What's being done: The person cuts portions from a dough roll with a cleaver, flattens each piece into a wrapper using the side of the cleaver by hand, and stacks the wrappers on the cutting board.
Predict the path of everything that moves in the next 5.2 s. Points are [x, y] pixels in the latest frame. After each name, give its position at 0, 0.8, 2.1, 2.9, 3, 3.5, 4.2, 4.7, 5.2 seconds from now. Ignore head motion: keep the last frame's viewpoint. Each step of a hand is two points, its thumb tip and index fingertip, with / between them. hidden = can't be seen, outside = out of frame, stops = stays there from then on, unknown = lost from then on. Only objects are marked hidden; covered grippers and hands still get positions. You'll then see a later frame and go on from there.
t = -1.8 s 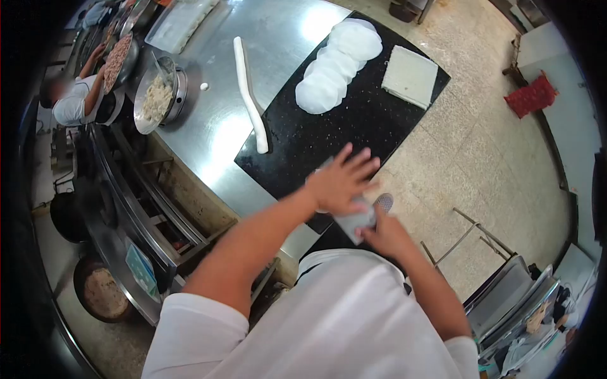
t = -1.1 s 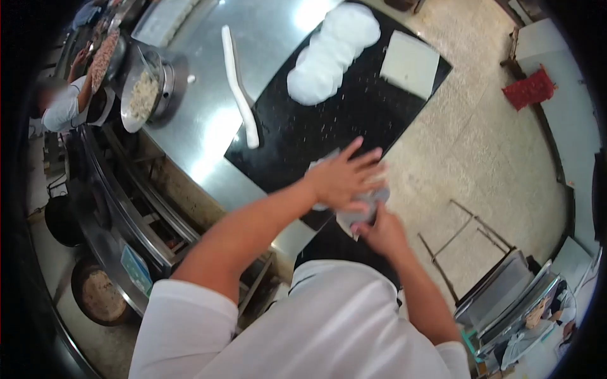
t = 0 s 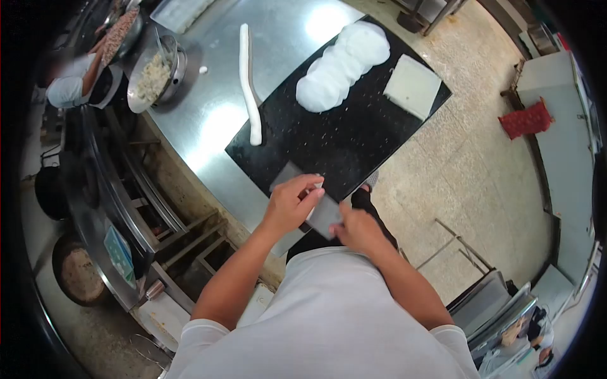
steel cleaver with black handle: [317, 208] [418, 111] [416, 213] [337, 199] [343, 185] [344, 181] [337, 210] [344, 195] [357, 191]
round white dough wrapper: [313, 197] [319, 92] hidden hidden hidden hidden hidden hidden hidden
left hand: [320, 187]/[321, 173] [284, 132]/[267, 123] [338, 200]/[345, 175] [352, 193]/[368, 163] [360, 173]/[372, 141] [357, 177]/[377, 149] [354, 207]/[374, 183] [362, 191]/[379, 167] [377, 187]/[396, 158]
right hand: [333, 227]/[342, 209] [421, 131]/[416, 135] [414, 250]/[413, 245] [346, 207]/[355, 203] [354, 190]/[366, 185] [349, 198]/[369, 182] [342, 233]/[364, 215] [350, 220]/[370, 201] [360, 212]/[378, 197]

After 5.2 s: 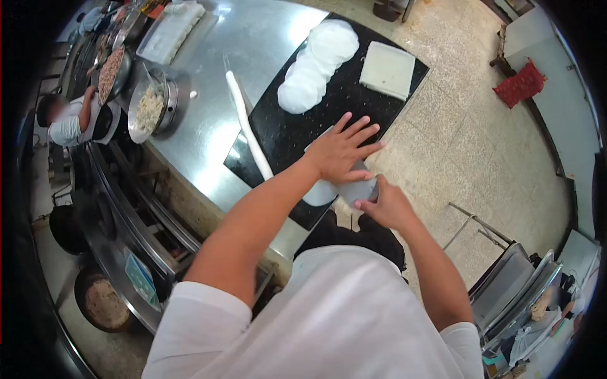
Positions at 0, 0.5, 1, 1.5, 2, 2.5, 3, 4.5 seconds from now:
steel cleaver with black handle: [351, 182] [360, 161] [366, 176] [346, 192] [423, 81] [304, 173] [312, 207] [337, 202]
round white dough wrapper: [321, 190] [321, 190] [308, 183] [344, 128] [297, 95] stops
left hand: [370, 174]/[383, 142] [378, 157]/[389, 120] [319, 171]/[316, 159] [330, 108]/[327, 98] [297, 131]/[276, 118] [258, 183]/[250, 178] [264, 192]/[258, 190] [350, 216]/[366, 191]
right hand: [358, 202]/[375, 185] [361, 187]/[382, 171] [377, 212]/[390, 203] [378, 212]/[386, 199] [419, 110]/[416, 115] [331, 199]/[333, 194] [343, 229]/[347, 223] [343, 229]/[360, 208]

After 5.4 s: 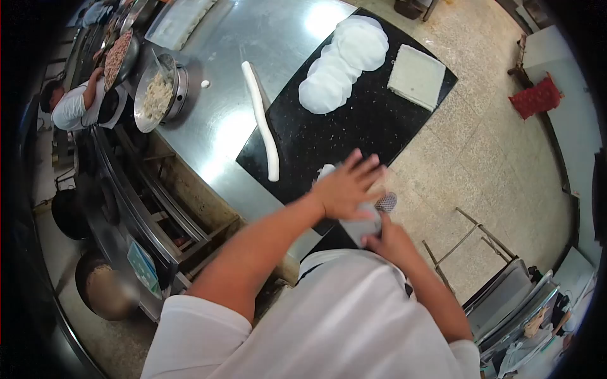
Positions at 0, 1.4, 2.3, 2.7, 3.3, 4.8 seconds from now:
steel cleaver with black handle: [358, 216] [374, 228] [416, 144] [421, 107] [281, 182] [352, 211]
round white dough wrapper: [326, 175] [335, 184] [341, 65] [329, 80] hidden hidden
left hand: [372, 213]/[384, 186] [339, 178]/[333, 165] [349, 60]/[334, 44] [280, 175]/[262, 176] [262, 177]/[256, 173] [367, 206]/[383, 173]
right hand: [363, 239]/[380, 219] [377, 262]/[391, 254] [442, 177]/[444, 173] [422, 133]/[419, 135] [312, 206]/[316, 201] [362, 225]/[373, 210]

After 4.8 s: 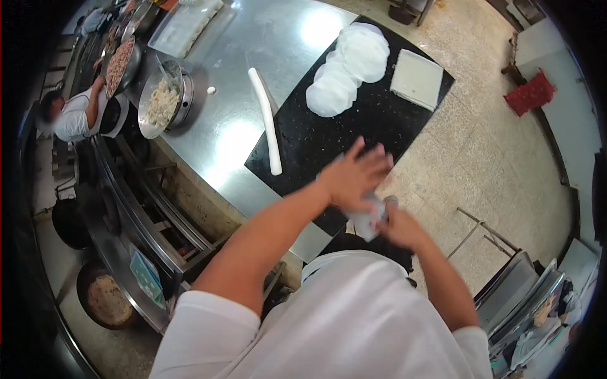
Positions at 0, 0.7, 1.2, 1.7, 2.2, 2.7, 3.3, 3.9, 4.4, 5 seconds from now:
steel cleaver with black handle: [361, 210] [368, 199] [372, 204] [375, 212] [359, 214] [385, 191] [340, 173] [434, 117] [383, 140] [335, 212]
long white dough roll: [268, 120] [268, 120] [268, 120] [268, 120] [268, 120] [268, 120] [268, 120] [268, 120] [269, 123] [264, 142]
round white dough wrapper: hidden hidden [343, 179] [343, 179] [343, 179] [343, 179] [343, 186] [337, 86] [327, 97] [327, 97]
left hand: [376, 204]/[390, 172] [381, 214]/[401, 190] [388, 214]/[403, 191] [393, 213]/[405, 188] [371, 211]/[386, 184] [385, 153]/[376, 128] [343, 175]/[341, 162] [348, 87]/[332, 69] [279, 167]/[267, 166] [283, 199]/[278, 209]
right hand: [372, 224]/[380, 209] [372, 230]/[393, 212] [376, 233]/[396, 216] [380, 236]/[396, 217] [367, 232]/[379, 211] [380, 220]/[401, 207] [362, 202]/[371, 183] [450, 149]/[450, 152] [392, 171]/[392, 168] [366, 234]/[371, 230]

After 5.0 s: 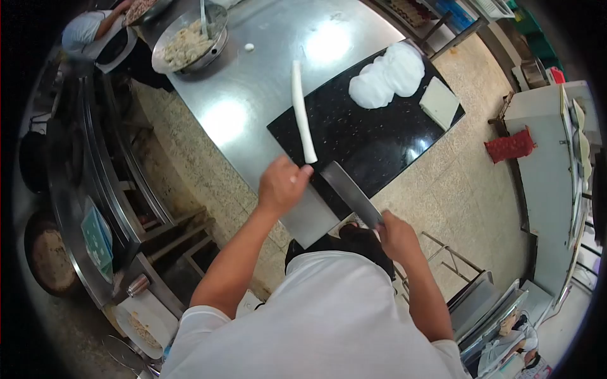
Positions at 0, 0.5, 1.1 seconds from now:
steel cleaver with black handle: [352, 195] [453, 117] [370, 186]
left hand: [307, 170]/[296, 180] [395, 186]/[402, 159] [391, 182]/[405, 159]
right hand: [380, 221]/[383, 218] [448, 136]/[442, 140] [382, 194]/[385, 194]

